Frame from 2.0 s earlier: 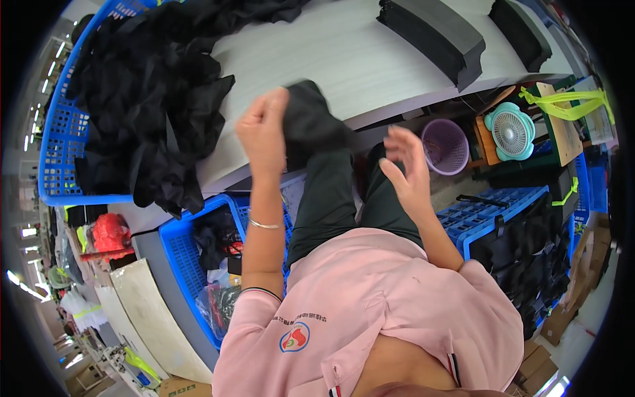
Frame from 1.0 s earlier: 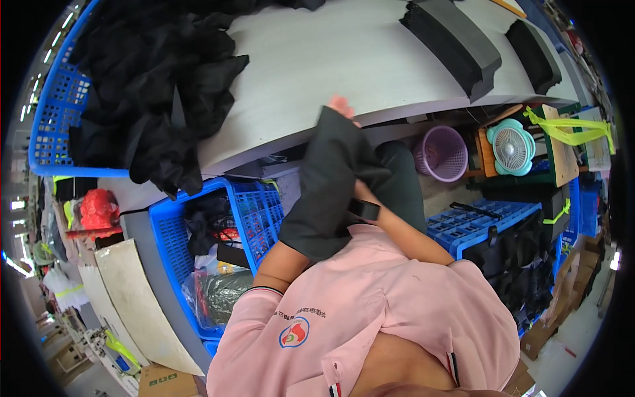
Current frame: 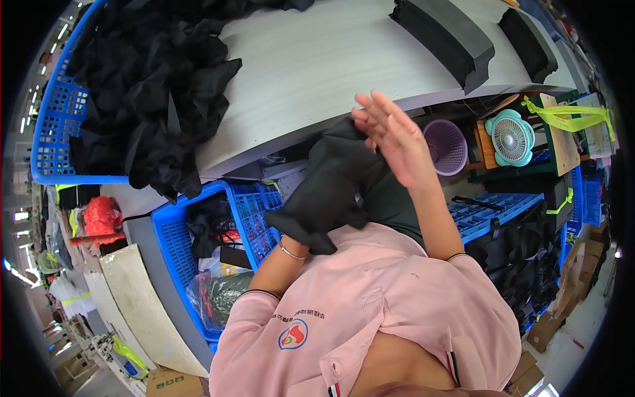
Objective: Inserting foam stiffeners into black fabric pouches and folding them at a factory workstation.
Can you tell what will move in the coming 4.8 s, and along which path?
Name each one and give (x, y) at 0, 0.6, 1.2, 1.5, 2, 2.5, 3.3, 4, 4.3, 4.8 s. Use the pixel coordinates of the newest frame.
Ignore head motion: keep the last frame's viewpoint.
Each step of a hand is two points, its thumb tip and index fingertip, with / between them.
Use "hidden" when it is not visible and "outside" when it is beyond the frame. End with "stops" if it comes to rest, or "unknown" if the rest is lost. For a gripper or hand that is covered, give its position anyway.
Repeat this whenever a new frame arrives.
black fabric pouch: (327, 189) (311, 189) (328, 83) (331, 84) (340, 88) (331, 91) (331, 64) (326, 62) stops
dark gray foam stiffener sheet: hidden hidden hidden hidden hidden hidden hidden (452, 21) (450, 21) (432, 75)
left hand: (360, 155)/(353, 127) (330, 177)/(329, 154) (309, 135)/(309, 126) (292, 103)/(293, 93) (324, 97)/(337, 95) (325, 110)/(318, 103) (321, 96)/(311, 90) (314, 118)/(288, 100) (344, 137)/(329, 118) (367, 140)/(382, 139)
right hand: (391, 121)/(371, 102) (353, 182)/(356, 182) (389, 74)/(386, 67) (374, 119)/(367, 111) (368, 103)/(371, 96) (357, 116)/(344, 108) (351, 101)/(358, 94) (458, 48)/(467, 37) (444, 40)/(453, 38) (422, 105)/(422, 103)

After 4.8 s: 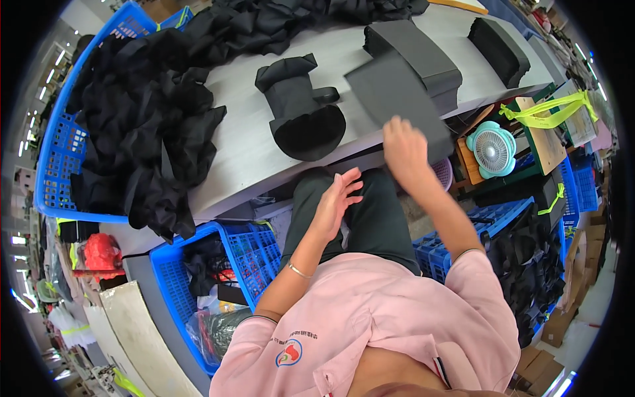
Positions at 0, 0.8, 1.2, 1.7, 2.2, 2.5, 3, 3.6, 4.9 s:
black fabric pouch: (300, 107) (300, 107) (300, 107) (300, 107) (300, 107) (297, 99) (344, 130) (347, 136) (335, 123)
dark gray foam stiffener sheet: (399, 104) (366, 197) (365, 189) (370, 185) (353, 184) (337, 166) hidden hidden hidden
left hand: (342, 176)/(358, 172) (376, 189)/(380, 179) (321, 169)/(336, 160) (302, 193)/(289, 188) (308, 165)/(307, 155) (296, 151)/(296, 128) (326, 196)/(318, 160) (337, 189)/(335, 157) (321, 185)/(327, 182)
right hand: (393, 135)/(393, 133) (392, 222)/(400, 214) (400, 214)/(402, 199) (424, 208)/(417, 193) (383, 215)/(382, 194) (357, 189)/(354, 167) (355, 144)/(351, 135) (361, 150)/(349, 143) (322, 172)/(319, 154)

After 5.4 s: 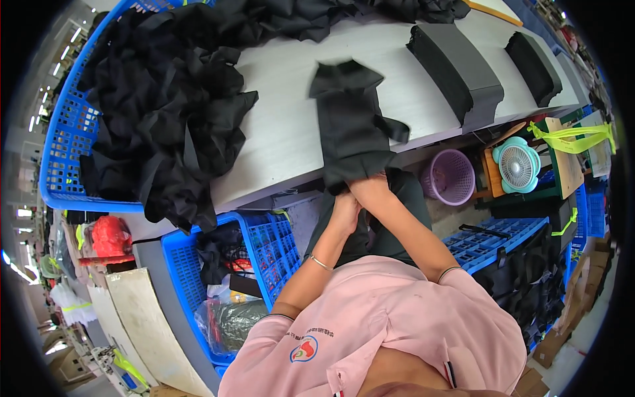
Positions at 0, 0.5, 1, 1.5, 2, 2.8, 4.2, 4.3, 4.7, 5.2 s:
black fabric pouch: (352, 124) (362, 140) (362, 194) (382, 218) (529, 269) hidden hidden hidden hidden hidden
black fabric pouch: hidden hidden hidden hidden hidden hidden (308, 116) (308, 118) (369, 173) (401, 219)
left hand: (363, 186)/(367, 181) (338, 211)/(338, 210) (336, 196)/(343, 188) (345, 208)/(354, 193) (364, 212)/(364, 203) (325, 185)/(324, 176) (320, 132)/(321, 128) (340, 154)/(343, 149) (402, 240)/(405, 238) (401, 230)/(369, 171)
right hand: (345, 176)/(342, 163) (348, 195)/(353, 186) (406, 195)/(409, 181) (400, 208)/(394, 199) (536, 275)/(537, 274) (397, 148)/(399, 127) (335, 160)/(326, 146) (333, 156)/(327, 145) (358, 179)/(354, 164) (394, 232)/(393, 219)

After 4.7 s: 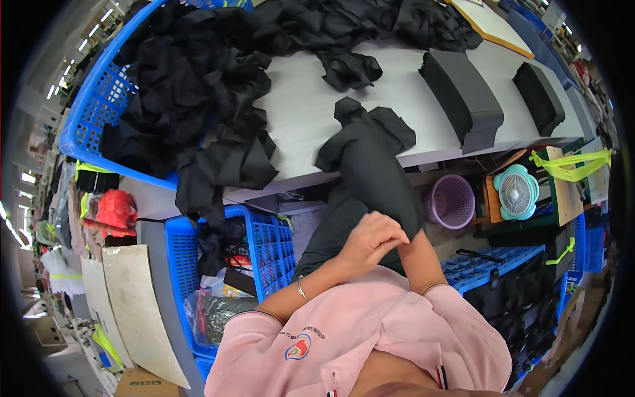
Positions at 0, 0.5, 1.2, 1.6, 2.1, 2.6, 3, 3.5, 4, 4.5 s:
black fabric pouch: (372, 177) (397, 220) (415, 184) (339, 167) (368, 203) (357, 225) (377, 246) (359, 250) (333, 220) (349, 212)
left hand: (397, 240)/(400, 238) (396, 225)/(372, 169) (392, 210)/(394, 214) (312, 114)/(320, 122) (360, 161)/(361, 166) (338, 164)/(344, 165) (360, 225)/(374, 220) (384, 207)/(388, 194) (345, 151)/(345, 141) (352, 170)/(349, 152)
right hand: (362, 182)/(360, 169) (390, 236)/(390, 223) (396, 170)/(400, 156) (345, 237)/(340, 206) (382, 200)/(408, 169) (376, 199)/(359, 201) (350, 198)/(354, 209) (351, 208)/(352, 206) (354, 213)/(365, 185) (376, 185)/(384, 168)

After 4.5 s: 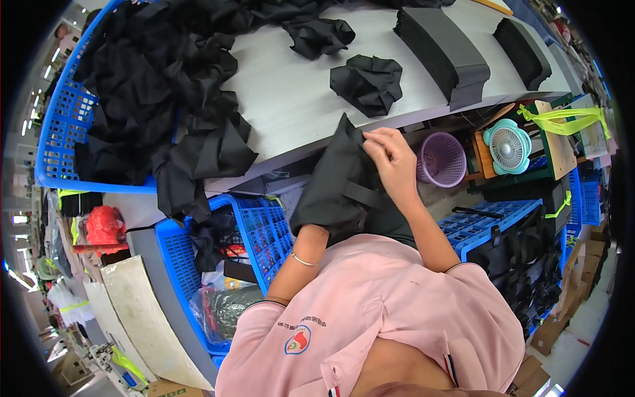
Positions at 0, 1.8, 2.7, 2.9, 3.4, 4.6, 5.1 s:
black fabric pouch: (339, 184) (306, 166) (334, 98) (336, 98) (336, 100) (332, 90) (332, 90)
left hand: (337, 138)/(331, 120) (307, 171)/(297, 147) (303, 114)/(301, 104) (304, 109)/(321, 105) (306, 121)/(322, 106) (307, 140)/(277, 124) (342, 172)/(336, 157)
right hand: (366, 151)/(371, 133) (365, 163)/(366, 159) (351, 134)/(348, 127) (356, 125)/(350, 119) (373, 115)/(356, 108) (396, 95)/(406, 75) (462, 57)/(467, 66)

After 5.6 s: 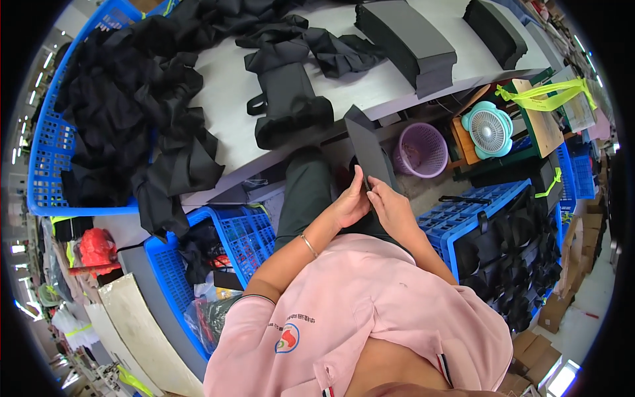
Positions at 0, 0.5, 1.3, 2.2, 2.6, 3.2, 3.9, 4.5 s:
black fabric pouch: (288, 94) (288, 94) (287, 85) (297, 122) (312, 123) (306, 126) (305, 128) (277, 127)
dark gray foam stiffener sheet: (369, 154) (363, 168) (330, 161) hidden hidden hidden hidden hidden
left hand: (354, 165)/(382, 172) (378, 179)/(380, 167) (278, 139)/(279, 112) (329, 192)/(351, 172) (315, 188)/(278, 157) (297, 189)/(290, 160) (303, 193)/(290, 162) (267, 190)/(261, 174)
right hand: (372, 194)/(373, 185) (393, 208)/(399, 199) (353, 181)/(350, 154) (322, 171)/(317, 161) (324, 130)/(315, 126) (323, 136)/(313, 131) (325, 133)/(313, 128) (287, 172)/(277, 161)

